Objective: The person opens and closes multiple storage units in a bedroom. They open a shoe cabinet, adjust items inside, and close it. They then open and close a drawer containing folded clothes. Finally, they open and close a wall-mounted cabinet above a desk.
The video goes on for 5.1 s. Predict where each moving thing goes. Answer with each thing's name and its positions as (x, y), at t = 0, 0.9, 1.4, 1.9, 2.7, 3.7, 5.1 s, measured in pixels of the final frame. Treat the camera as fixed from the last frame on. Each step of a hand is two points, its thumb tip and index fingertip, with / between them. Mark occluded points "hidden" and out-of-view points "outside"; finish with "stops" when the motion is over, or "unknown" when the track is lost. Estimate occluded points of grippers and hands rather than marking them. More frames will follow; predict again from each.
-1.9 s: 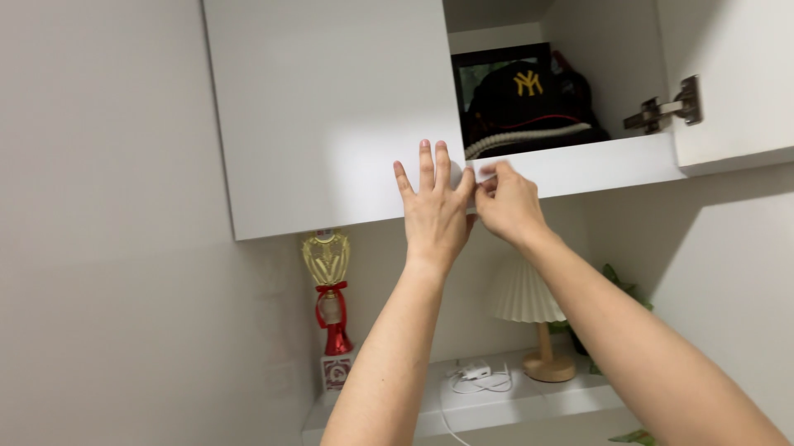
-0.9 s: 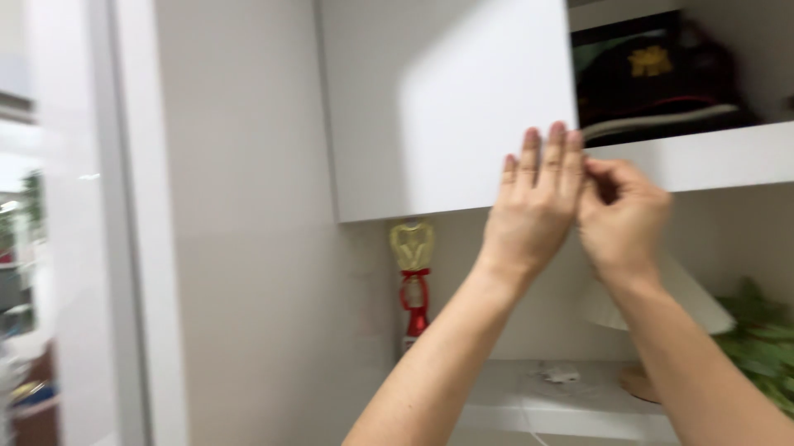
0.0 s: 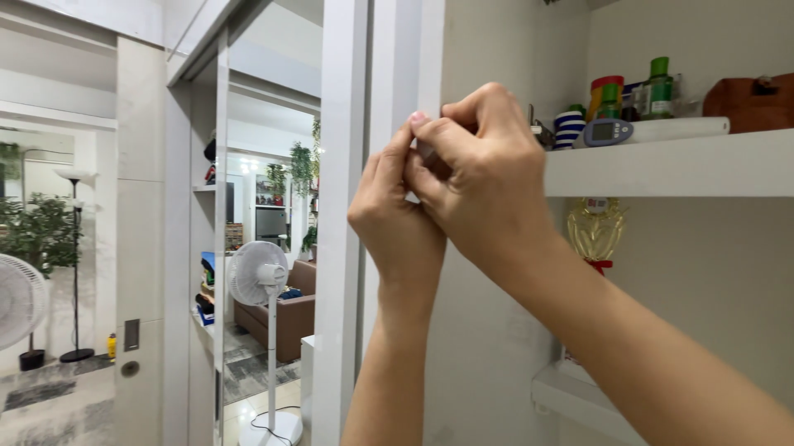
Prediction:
white cabinet door: (478, 62) (451, 61) (442, 78) stops
small blue digital device: (608, 131) (608, 131) (608, 131) (608, 131) (598, 131) (604, 132) (587, 125)
white tube: (679, 129) (679, 129) (679, 129) (679, 129) (643, 130) (661, 127) (671, 118)
left hand: (428, 153)/(411, 120) (375, 159)/(356, 132) (629, 146)/(615, 124) (740, 170)/(739, 143) (621, 137)/(585, 124) (624, 137)/(588, 118) (540, 160)/(516, 131)
right hand: (409, 146)/(418, 118) (358, 163)/(357, 131) (629, 134)/(629, 98) outside (686, 127)/(710, 114) (698, 132)/(717, 107) (556, 144)/(574, 99)

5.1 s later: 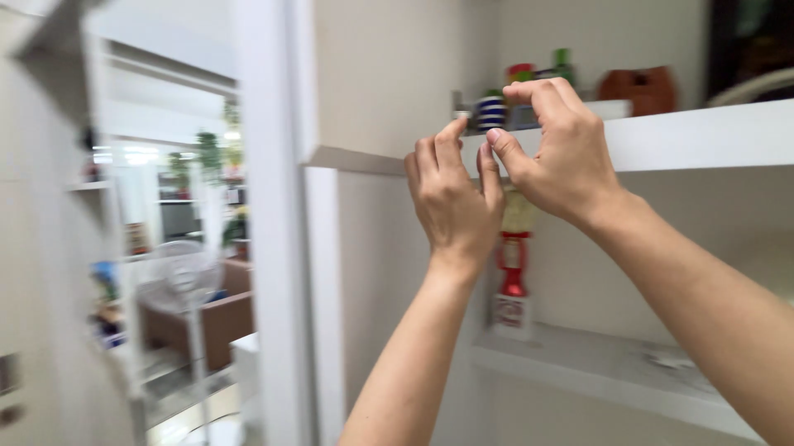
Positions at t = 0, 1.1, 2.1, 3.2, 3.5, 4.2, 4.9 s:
white cabinet door: (378, 62) (403, 21) (570, 44) (561, 73) (546, 90) stops
left hand: (484, 149)/(461, 121) (371, 131)/(346, 101) (726, 153)/(728, 114) (723, 163)/(714, 127) outside unknown
right hand: (497, 133)/(512, 90) (353, 68)/(393, 36) (704, 67)/(711, 74) (713, 103)/(739, 75) outside unknown

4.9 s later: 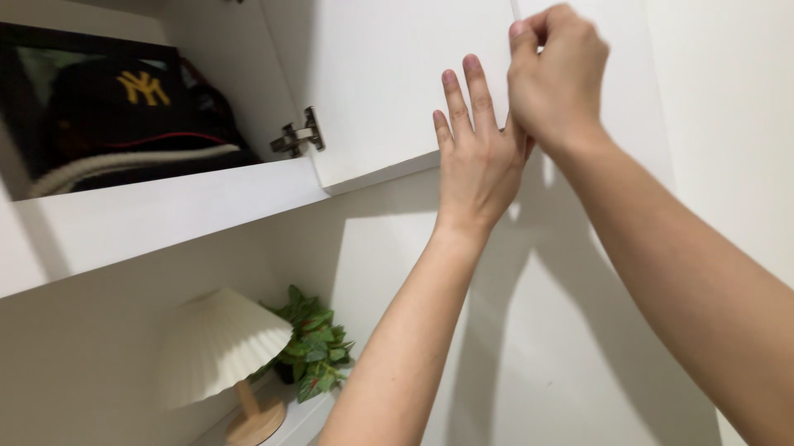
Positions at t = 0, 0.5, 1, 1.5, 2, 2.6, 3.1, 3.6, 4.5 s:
white cabinet door: (403, 68) (207, 50) (222, 124) (226, 154) (229, 171) (232, 169) (149, 248) hidden hidden
left hand: (531, 122)/(516, 73) (283, 182)/(199, 114) (131, 233)/(32, 148) (108, 252)/(22, 189) (83, 253)/(26, 194) (109, 323)/(41, 262) outside outside outside
right hand: (516, 22)/(518, 34) (183, 54)/(207, 42) (54, 141)/(41, 81) (26, 184)/(41, 124) (22, 188)/(31, 129) (35, 265)/(49, 190) outside/(118, 404) outside outside

